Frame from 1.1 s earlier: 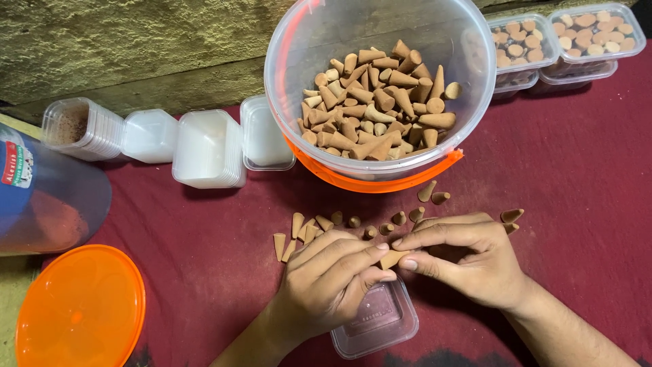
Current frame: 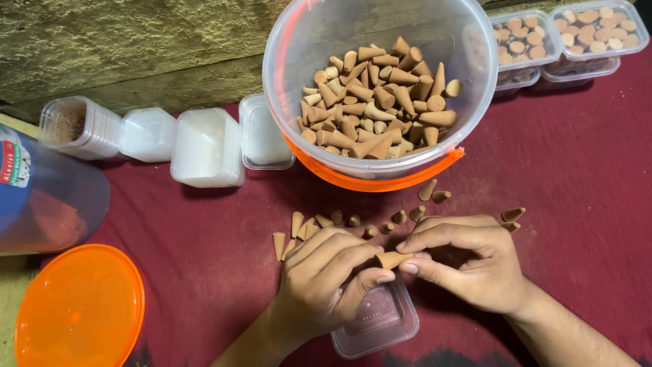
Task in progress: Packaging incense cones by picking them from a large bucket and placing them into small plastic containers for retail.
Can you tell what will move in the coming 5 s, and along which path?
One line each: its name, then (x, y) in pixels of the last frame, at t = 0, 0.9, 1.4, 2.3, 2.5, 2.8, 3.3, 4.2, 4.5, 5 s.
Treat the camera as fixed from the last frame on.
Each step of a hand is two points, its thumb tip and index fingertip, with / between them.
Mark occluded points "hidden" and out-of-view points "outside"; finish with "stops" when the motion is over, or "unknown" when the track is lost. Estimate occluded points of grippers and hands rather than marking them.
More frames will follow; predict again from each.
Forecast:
tan incense cone: (391, 260) (393, 259) (396, 256) (394, 256) (393, 260) (422, 219) (429, 181) (414, 200) stops
left hand: (390, 269)/(378, 254) (386, 272)/(378, 253) (381, 261)/(381, 247) (384, 267)/(375, 247) (383, 270)/(374, 255) (349, 230)/(350, 230) (325, 212)/(318, 205) (315, 213)/(317, 213) (324, 211)/(320, 210) (320, 220)/(325, 209)
right hand: (401, 267)/(402, 249) (403, 267)/(403, 250) (406, 258)/(406, 246) (404, 263)/(405, 249) (403, 266)/(403, 249) (434, 226)/(434, 212) (442, 195)/(446, 181) (434, 200)/(430, 200) (430, 199)/(426, 194) (426, 200)/(423, 196)

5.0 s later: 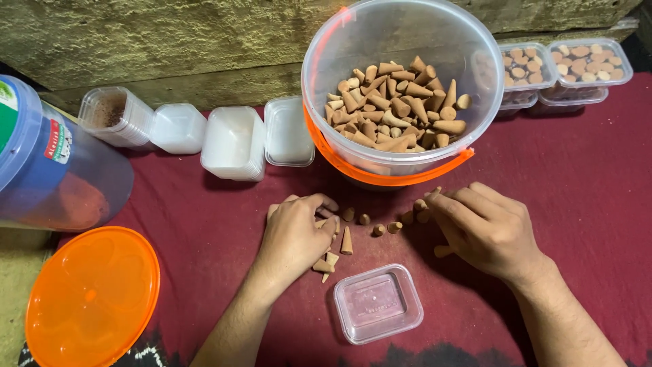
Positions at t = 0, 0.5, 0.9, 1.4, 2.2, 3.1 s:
tan incense cone: hidden hidden hidden hidden (390, 240) (402, 248)
left hand: (331, 219)/(336, 210) (345, 223)/(337, 212) (337, 221)/(334, 213) (328, 203)/(323, 208) (388, 249)/(378, 239) (395, 256)/(392, 244)
right hand: (433, 202)/(430, 199) (438, 205)/(428, 204) (436, 208)/(429, 204) (438, 211)/(430, 207) (418, 252)/(407, 240) (422, 255)/(411, 241)

